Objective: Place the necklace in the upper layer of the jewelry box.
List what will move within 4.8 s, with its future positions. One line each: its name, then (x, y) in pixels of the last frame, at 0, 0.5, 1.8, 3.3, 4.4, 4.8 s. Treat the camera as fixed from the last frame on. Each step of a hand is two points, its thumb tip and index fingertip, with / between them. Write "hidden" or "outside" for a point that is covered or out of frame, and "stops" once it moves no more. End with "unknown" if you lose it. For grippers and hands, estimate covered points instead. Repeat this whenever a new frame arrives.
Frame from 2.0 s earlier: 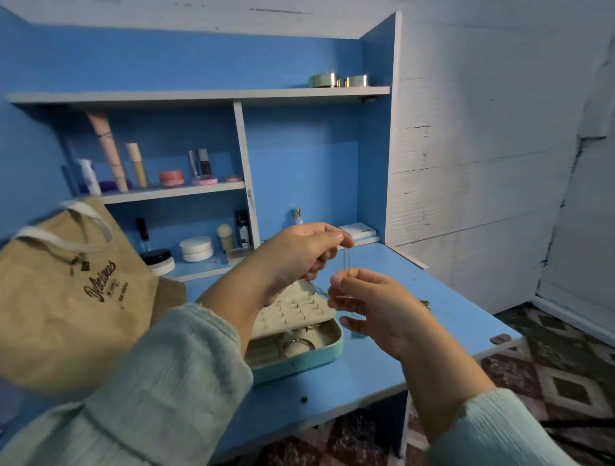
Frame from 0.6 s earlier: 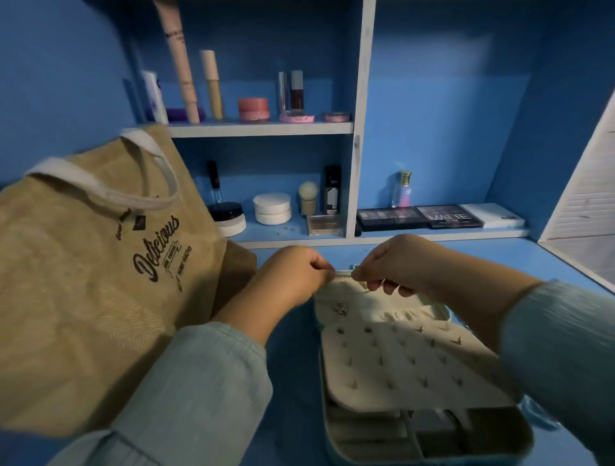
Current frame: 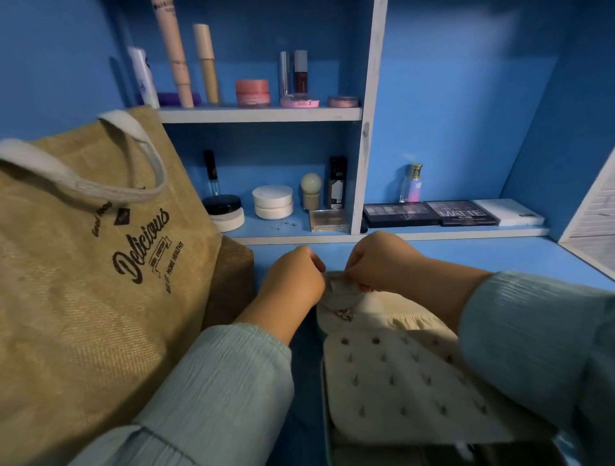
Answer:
thin silver necklace with small pendant: (343, 311) (343, 311) (346, 311) (349, 305) stops
left hand: (323, 275)/(317, 263) (321, 282)/(314, 268) (328, 281)/(356, 279) (346, 287)/(344, 287) (338, 261)/(321, 271) (341, 261)/(327, 275)
right hand: (353, 270)/(350, 279) (339, 277)/(337, 281) (370, 323)/(357, 315) (374, 319)/(358, 319) (371, 311)/(358, 308) (369, 312)/(355, 305)

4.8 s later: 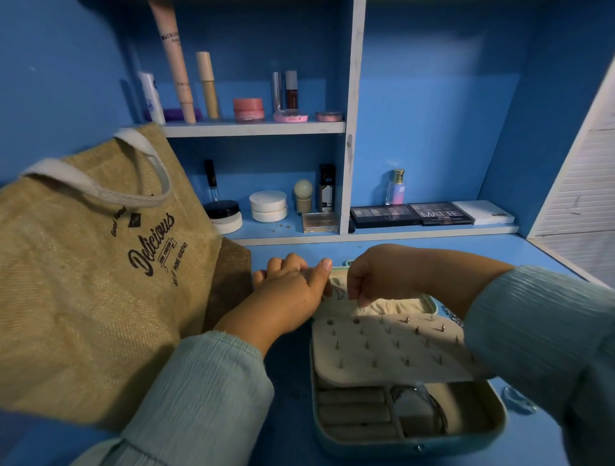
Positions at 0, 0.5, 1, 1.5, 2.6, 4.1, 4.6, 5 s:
silver chain necklace with ring pendant: hidden hidden hidden hidden (548, 370) (522, 298) (524, 262) (574, 291)
left hand: (328, 256)/(317, 270) (327, 257)/(314, 267) (328, 259)/(313, 269) (339, 284)/(331, 287) (482, 305)/(478, 299) (548, 261)/(553, 265) (596, 218)/(581, 226) (607, 241)/(586, 253)
right hand: (353, 300)/(341, 295) (353, 299)/(343, 296) (353, 299)/(344, 297) (360, 296)/(345, 296) (537, 325)/(516, 322) (578, 261)/(572, 274) outside outside

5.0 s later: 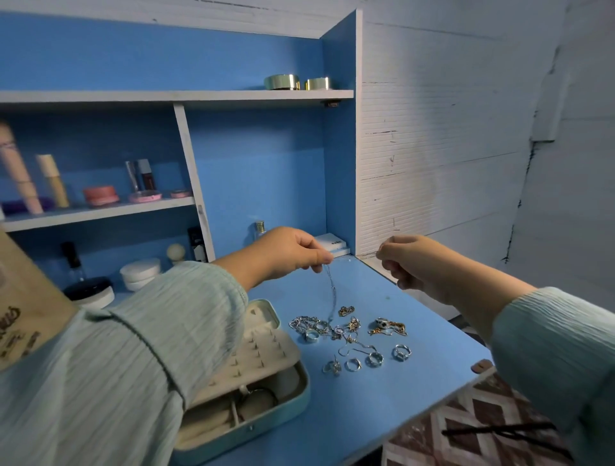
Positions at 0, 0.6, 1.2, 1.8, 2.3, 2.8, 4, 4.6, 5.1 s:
silver chain necklace with ring pendant: (332, 288) (364, 295) (331, 298) (325, 284) (324, 293) (328, 284) (320, 270) (293, 259) (311, 295)
left hand: (335, 255)/(328, 264) (338, 240)/(333, 268) (285, 219)/(292, 234) (317, 196)/(333, 187) (315, 209)/(332, 201) (316, 199)/(334, 193) (322, 169)/(330, 182) (248, 131)/(268, 132) (273, 180)/(288, 186)
right hand: (378, 257)/(380, 264) (369, 272)/(372, 282) (381, 317)/(382, 330) (358, 340)/(354, 340) (362, 338)/(370, 341) (344, 257)/(342, 267) (336, 199)/(321, 196) (325, 298)/(322, 301) (317, 236)/(311, 237)

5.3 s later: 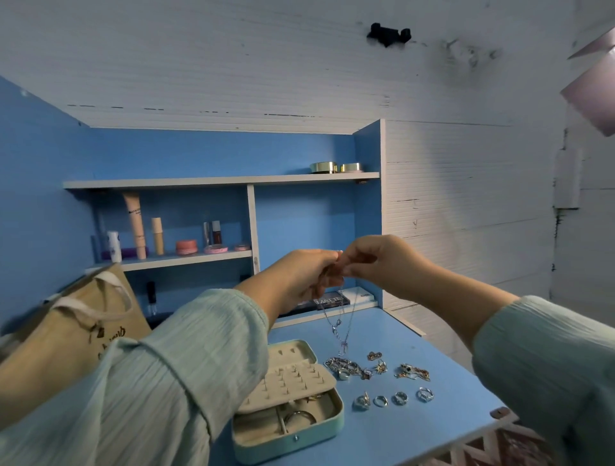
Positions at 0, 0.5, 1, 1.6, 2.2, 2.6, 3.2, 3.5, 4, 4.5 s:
silver chain necklace with ring pendant: (341, 327) (333, 327) (308, 316) (287, 314) (280, 316) (279, 304) (268, 337) (264, 348) (268, 352) (261, 350)
left hand: (337, 254)/(348, 261) (334, 263)/(348, 274) (306, 259)/(327, 257) (285, 260)/(305, 252) (292, 284)/(291, 289) (266, 271)/(274, 276) (259, 308)/(263, 313) (261, 329)/(263, 328) (267, 329)/(269, 329) (248, 321)/(253, 326)
right hand: (341, 270)/(338, 268) (339, 262)/(340, 253) (312, 270)/(311, 279) (288, 274)/(288, 282) (306, 262)/(307, 269) (302, 271)/(305, 278) (276, 297)/(278, 302) (266, 316)/(266, 322) (256, 318)/(254, 321) (262, 319)/(262, 325)

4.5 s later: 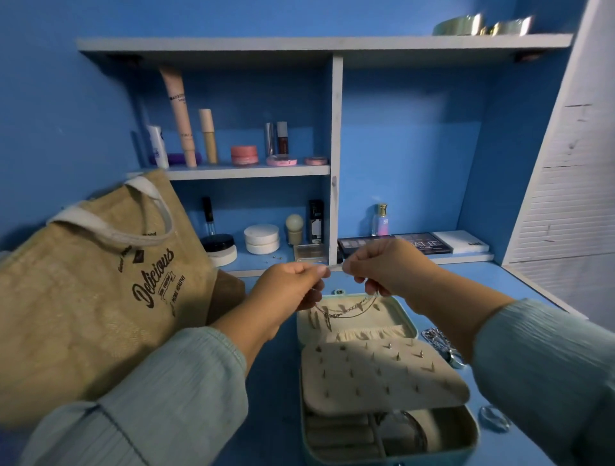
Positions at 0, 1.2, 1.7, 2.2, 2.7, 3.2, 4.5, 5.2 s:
silver chain necklace with ring pendant: (341, 308) (327, 312) (326, 314) (330, 318) (334, 320) (336, 320) (328, 322) (328, 323)
left hand: (324, 266)/(332, 274) (317, 290)/(324, 289) (320, 296)/(319, 295) (320, 308)/(315, 305) (316, 312)/(320, 310) (314, 314)/(326, 311) (314, 314)/(331, 320) (304, 311)/(324, 309)
right hand: (344, 266)/(345, 275) (338, 298)/(323, 301) (337, 301)/(340, 305) (343, 314)/(327, 314) (344, 311)/(333, 322) (358, 313)/(337, 326) (359, 314)/(339, 324) (362, 323)/(345, 321)

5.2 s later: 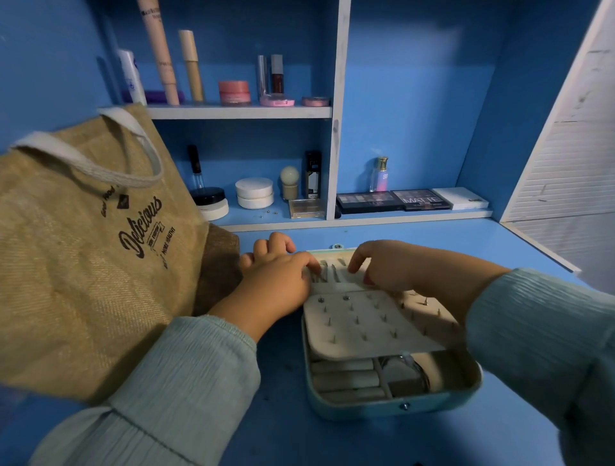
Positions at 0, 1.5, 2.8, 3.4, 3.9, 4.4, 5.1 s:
silver ring with dark stone: hidden hidden hidden hidden (572, 321) (563, 313) (545, 292)
left hand: (304, 263)/(323, 261) (302, 268)/(320, 274) (306, 267)/(323, 277) (374, 271)/(391, 280) (451, 277)/(451, 278) (466, 287)/(465, 285) (465, 284)/(465, 281)
right hand: (364, 274)/(346, 273) (364, 274)/(324, 281) (361, 278)/(337, 285) (429, 280)/(427, 285) (534, 282)/(513, 288) (564, 314)/(545, 304) (532, 295)/(519, 287)

